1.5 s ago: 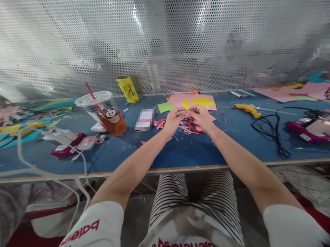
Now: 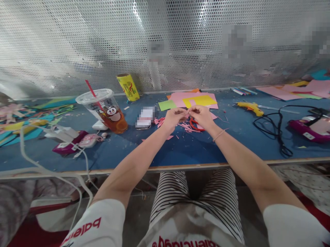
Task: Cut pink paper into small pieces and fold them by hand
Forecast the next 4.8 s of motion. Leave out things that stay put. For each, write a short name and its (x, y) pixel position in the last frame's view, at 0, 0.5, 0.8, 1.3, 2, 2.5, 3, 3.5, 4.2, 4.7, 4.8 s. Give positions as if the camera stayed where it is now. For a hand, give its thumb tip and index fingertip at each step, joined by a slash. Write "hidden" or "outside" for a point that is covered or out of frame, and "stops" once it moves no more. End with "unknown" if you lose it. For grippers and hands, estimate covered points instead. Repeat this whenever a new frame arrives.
right hand: (189, 112)/(188, 112) (187, 112)/(189, 116) (189, 111)/(190, 114) (187, 113)/(190, 118) stops

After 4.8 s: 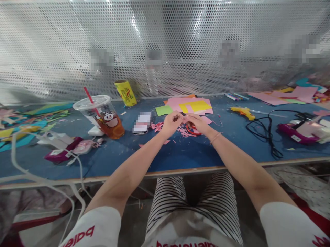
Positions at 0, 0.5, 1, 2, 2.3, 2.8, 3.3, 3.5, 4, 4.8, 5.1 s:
small folded pink paper: (184, 119) (185, 118) (183, 115) hidden hidden hidden (160, 129) (160, 129) (160, 129) hidden hidden
red and yellow scissors: (190, 128) (190, 128) (190, 128) (189, 126) (190, 125) (203, 113) (218, 115) (218, 119) (221, 122) stops
pink paper square: hidden hidden hidden hidden hidden (202, 121) (202, 121) (202, 121) (201, 121) (188, 117) (185, 116)
left hand: (183, 119)/(182, 120) (183, 118)/(183, 120) (182, 116)/(179, 114) unknown
right hand: (185, 117)/(188, 123) (186, 117)/(189, 123) (186, 117)/(180, 111) (191, 128)/(190, 121) (192, 128)/(192, 118) (197, 112)/(201, 108) (213, 114)/(216, 109) (211, 115)/(213, 112) (202, 122)/(204, 119) (186, 118)/(186, 111) (189, 118)/(188, 112)

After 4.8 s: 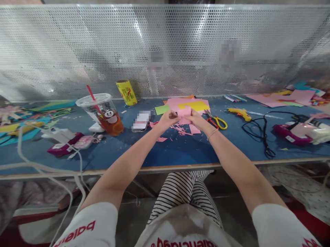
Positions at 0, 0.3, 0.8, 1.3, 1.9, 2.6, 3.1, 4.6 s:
red and yellow scissors: (214, 121) (214, 121) (214, 121) (214, 121) (211, 122) (211, 118) (196, 119) (192, 122)
pink paper square: (184, 116) (181, 115) (181, 113) (180, 114) (174, 109) (172, 104) (167, 101) (174, 106)
left hand: (182, 120)/(177, 117) (180, 118)/(177, 117) (178, 116)/(176, 116) (177, 116)/(176, 116) (172, 113)/(171, 111) (171, 111)/(169, 109) (167, 109)/(166, 109) (175, 116)/(171, 106)
right hand: (183, 117)/(183, 110) (185, 117)/(184, 111) (187, 114)/(187, 111) (187, 116)/(187, 114) (207, 122)/(212, 115) (208, 117)/(212, 120) (192, 122)/(197, 121) (188, 126)/(190, 125)

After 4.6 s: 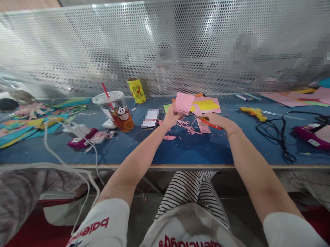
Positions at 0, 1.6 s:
pink paper square: (184, 103) (175, 101)
left hand: (185, 113)/(181, 103) (172, 104)/(169, 103)

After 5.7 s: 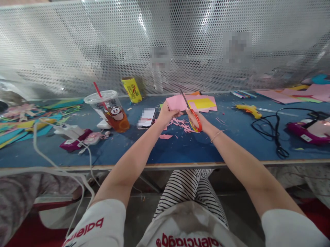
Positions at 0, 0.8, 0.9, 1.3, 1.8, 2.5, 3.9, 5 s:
red and yellow scissors: (191, 113) (195, 109) (197, 111) (200, 118) (197, 118) (196, 123) stops
pink paper square: (177, 104) (178, 104) (178, 105) (180, 107) (182, 109) (184, 113) (185, 111) (186, 111)
right hand: (186, 109)/(189, 120) (190, 107)/(194, 116) (191, 110)/(196, 117) (198, 120)/(202, 121) (197, 116)/(200, 117) (194, 115)/(189, 106) (186, 114)/(187, 117) (187, 112)/(190, 109)

